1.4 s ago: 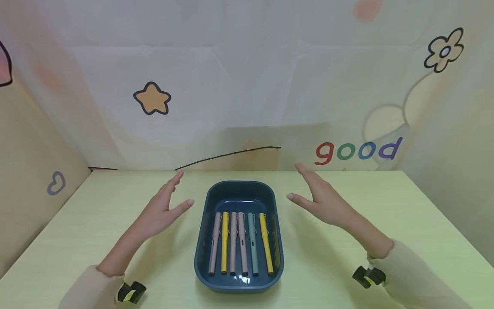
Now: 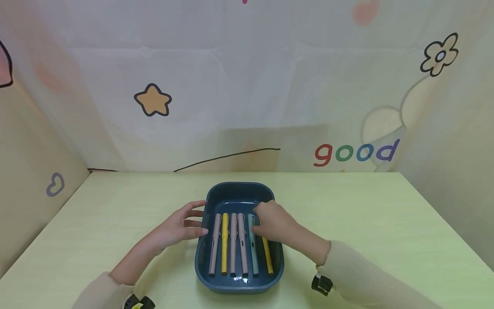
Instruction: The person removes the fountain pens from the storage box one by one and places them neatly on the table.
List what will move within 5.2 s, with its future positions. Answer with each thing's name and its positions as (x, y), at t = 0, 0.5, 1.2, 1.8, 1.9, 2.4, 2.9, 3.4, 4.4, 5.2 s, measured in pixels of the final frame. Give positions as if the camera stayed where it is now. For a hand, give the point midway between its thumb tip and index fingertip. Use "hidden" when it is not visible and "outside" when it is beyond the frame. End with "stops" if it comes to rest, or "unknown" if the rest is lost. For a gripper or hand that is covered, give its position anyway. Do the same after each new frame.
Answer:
yellow fountain pen: (266, 245) (266, 245) (264, 249) (256, 221) (257, 219) (265, 209) (278, 204) (294, 210) (298, 229) (295, 231)
right hand: (257, 220) (256, 222) (253, 225) (256, 215) (256, 214) (261, 198) (275, 194) (290, 198) (294, 216) (292, 219)

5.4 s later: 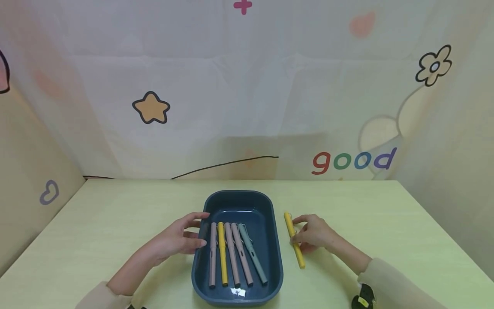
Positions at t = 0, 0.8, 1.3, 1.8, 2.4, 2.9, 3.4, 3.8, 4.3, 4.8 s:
teal fountain pen: (252, 253) (252, 253) (252, 253) (252, 253) (252, 253) (252, 253) (252, 253) (254, 255) (250, 246) (249, 237)
right hand: (291, 227) (288, 227) (291, 224) (287, 208) (260, 216) (248, 227) (250, 239) (251, 242) (248, 238) (246, 223)

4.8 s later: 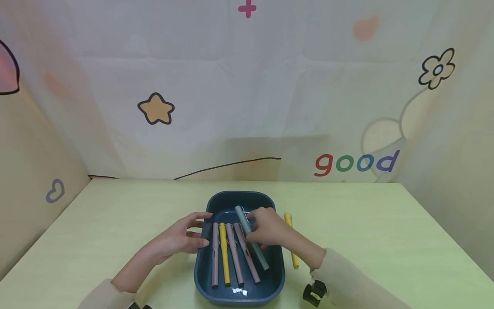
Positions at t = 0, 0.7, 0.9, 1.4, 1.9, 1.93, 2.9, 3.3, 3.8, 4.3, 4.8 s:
teal fountain pen: (252, 238) (260, 223) (265, 222) (281, 215) (300, 219) (301, 220) (307, 236) (306, 238) stops
right hand: (249, 224) (257, 210) (261, 208) (278, 202) (295, 207) (295, 207) (301, 224) stops

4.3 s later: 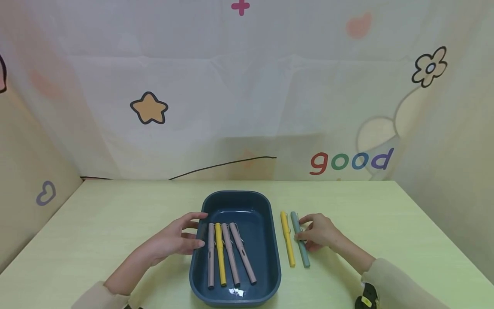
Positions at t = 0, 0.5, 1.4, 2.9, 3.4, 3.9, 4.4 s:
pale pink fountain pen: (243, 252) (243, 252) (243, 252) (243, 252) (242, 252) (242, 248) (240, 237)
right hand: (297, 226) (297, 226) (286, 204) (240, 236) (241, 244) (239, 237) (238, 224)

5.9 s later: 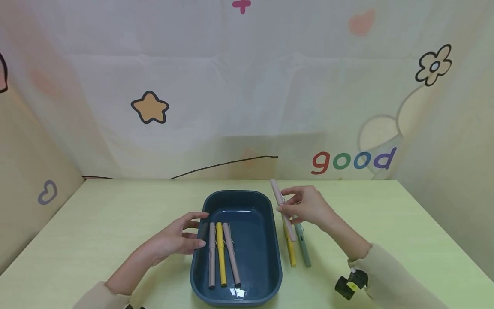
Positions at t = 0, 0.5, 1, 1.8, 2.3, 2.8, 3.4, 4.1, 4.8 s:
pale pink fountain pen: (283, 210) (306, 215) (315, 225) (315, 237) stops
right hand: (280, 199) (301, 203) (310, 214) (310, 225) (309, 227) (309, 227) (310, 227) (312, 221) (279, 205)

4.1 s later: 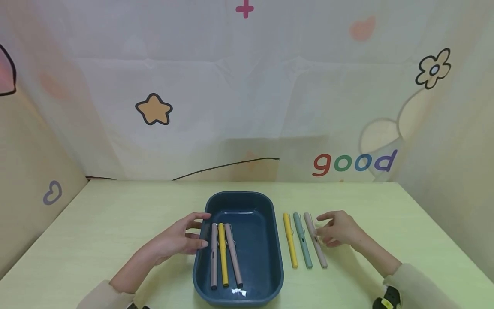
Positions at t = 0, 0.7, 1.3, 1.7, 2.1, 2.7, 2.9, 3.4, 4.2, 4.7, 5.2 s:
pale pink fountain pen: (234, 255) (234, 255) (234, 255) (234, 255) (234, 255) (233, 254) (234, 254) (236, 252) (238, 251) (239, 250) (242, 242)
right hand: (314, 222) (281, 205) (246, 219) (237, 230) (235, 237) (232, 244) (233, 243) (234, 239) (238, 244) (238, 238) (240, 229)

